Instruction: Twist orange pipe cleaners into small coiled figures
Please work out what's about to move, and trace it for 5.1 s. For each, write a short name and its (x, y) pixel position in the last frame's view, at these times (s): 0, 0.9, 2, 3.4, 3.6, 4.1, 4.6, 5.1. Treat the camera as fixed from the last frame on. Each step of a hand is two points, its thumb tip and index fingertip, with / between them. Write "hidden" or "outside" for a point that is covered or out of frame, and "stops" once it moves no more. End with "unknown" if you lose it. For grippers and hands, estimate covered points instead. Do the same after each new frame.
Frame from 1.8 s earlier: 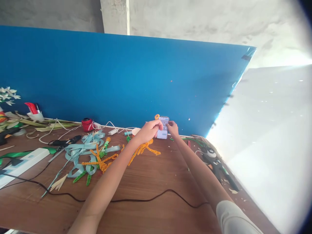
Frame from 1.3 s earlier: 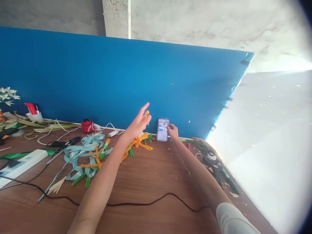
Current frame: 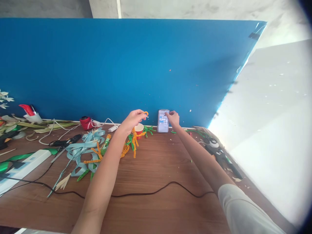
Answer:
orange pipe cleaner figure: (133, 136) (139, 136) (144, 139) (158, 136) (161, 135) (173, 117) (165, 121) (167, 124)
left hand: (149, 116)/(146, 118) (163, 122)/(156, 122) (168, 121)/(167, 126) (162, 107)/(153, 110) (161, 106)/(155, 109) (173, 118)/(174, 118) (169, 116)/(164, 127) (173, 123)/(167, 131)
right hand: (166, 113)/(168, 114) (158, 121)/(157, 122) (190, 104)/(188, 110) (159, 136)/(160, 138) (160, 131)/(164, 134) (181, 113)/(181, 115) (170, 124)/(167, 121) (172, 120)/(171, 125)

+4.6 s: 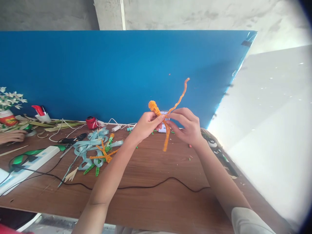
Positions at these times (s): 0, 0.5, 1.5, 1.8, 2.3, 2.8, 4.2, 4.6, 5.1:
orange pipe cleaner figure: (163, 118) (165, 121) (161, 115) (161, 114) (164, 118) (164, 115) (163, 118) (155, 112) (165, 114)
left hand: (166, 115)/(163, 124) (170, 120)/(165, 128) (165, 113)/(162, 117) (165, 114)/(164, 114) (164, 119)/(165, 127) (164, 113)/(163, 118) (167, 120)/(162, 121) (159, 111)/(151, 112) (167, 113)/(163, 114)
right hand: (168, 121)/(165, 119) (170, 118)/(169, 123) (168, 122)/(169, 127) (171, 118)/(174, 124) (175, 117)/(177, 124) (174, 118)/(173, 124) (192, 107)/(191, 116) (181, 110)/(182, 117) (177, 112)/(176, 100)

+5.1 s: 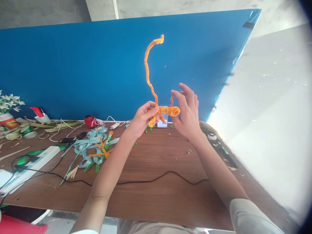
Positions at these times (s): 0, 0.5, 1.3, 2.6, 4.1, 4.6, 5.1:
left hand: (160, 108)/(157, 109) (163, 109)/(162, 114) (164, 108)/(158, 108) (156, 107)/(155, 107) (162, 115)/(158, 114) (156, 107)/(153, 109) (154, 106)/(153, 108)
right hand: (172, 107)/(170, 94) (170, 111)/(163, 111) (174, 114)/(173, 120) (165, 115)/(162, 119) (172, 104)/(170, 109) (164, 120)/(170, 126) (174, 116)/(177, 123)

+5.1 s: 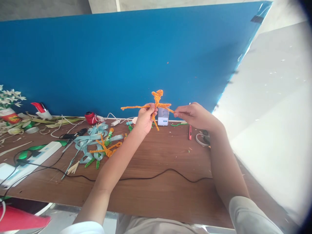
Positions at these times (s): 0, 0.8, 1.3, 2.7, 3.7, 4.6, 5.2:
orange pipe cleaner figure: (157, 104) (155, 102) (163, 104) (158, 105) (156, 105) (160, 104) (149, 100)
left hand: (155, 103)/(154, 105) (154, 99)/(152, 103) (163, 105)/(158, 108) (158, 102)/(160, 98) (159, 109)/(161, 99) (163, 108)/(165, 94) (150, 99)/(154, 92)
right hand: (174, 114)/(178, 121) (175, 108)/(175, 113) (168, 113)/(167, 113) (166, 115)/(167, 118) (176, 108)/(178, 115) (159, 126)/(160, 129) (164, 107)/(161, 118)

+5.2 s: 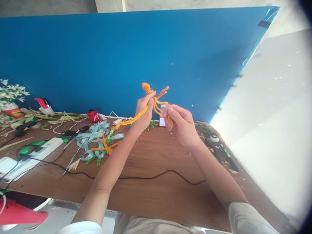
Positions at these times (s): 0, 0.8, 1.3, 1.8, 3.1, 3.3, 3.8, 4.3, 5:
orange pipe cleaner figure: (154, 99) (164, 110) (163, 117) (158, 110) (158, 103) (164, 104) (168, 103) (163, 106) (165, 113)
left hand: (154, 99)/(158, 92) (163, 111)/(166, 108) (161, 115)/(166, 119) (164, 108)/(158, 114) (157, 100)/(159, 100) (162, 103)/(165, 103) (166, 111)/(173, 110) (166, 106)/(167, 110) (165, 116)/(161, 121)
right hand: (169, 107)/(165, 118) (204, 90)/(201, 102) (202, 91)/(198, 103) (189, 98)/(186, 109) (180, 103)/(182, 93) (171, 108)/(165, 99) (170, 106)/(169, 107) (169, 109)/(167, 112) (173, 109)/(170, 112)

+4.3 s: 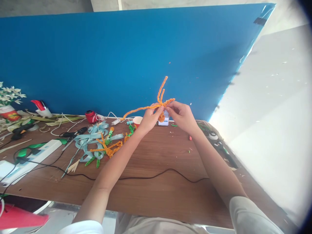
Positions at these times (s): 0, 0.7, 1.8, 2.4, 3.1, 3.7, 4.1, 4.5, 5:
orange pipe cleaner figure: (161, 105) (163, 112) (162, 104) (160, 102) (162, 105) (160, 101) (157, 101) (157, 105) (167, 110)
left hand: (164, 106)/(166, 109) (164, 115)/(159, 121) (163, 106)/(163, 110) (161, 103)/(165, 105) (167, 108)/(167, 110) (161, 101)/(167, 103) (160, 101)/(160, 103) (160, 104)/(160, 105) (169, 109)/(168, 122)
right hand: (167, 108)/(165, 111) (171, 108)/(169, 111) (172, 103)/(172, 111) (170, 107)/(164, 109) (167, 108)/(169, 111) (169, 106)/(168, 111) (167, 109)/(167, 114) (163, 114)/(166, 121) (174, 103)/(174, 112)

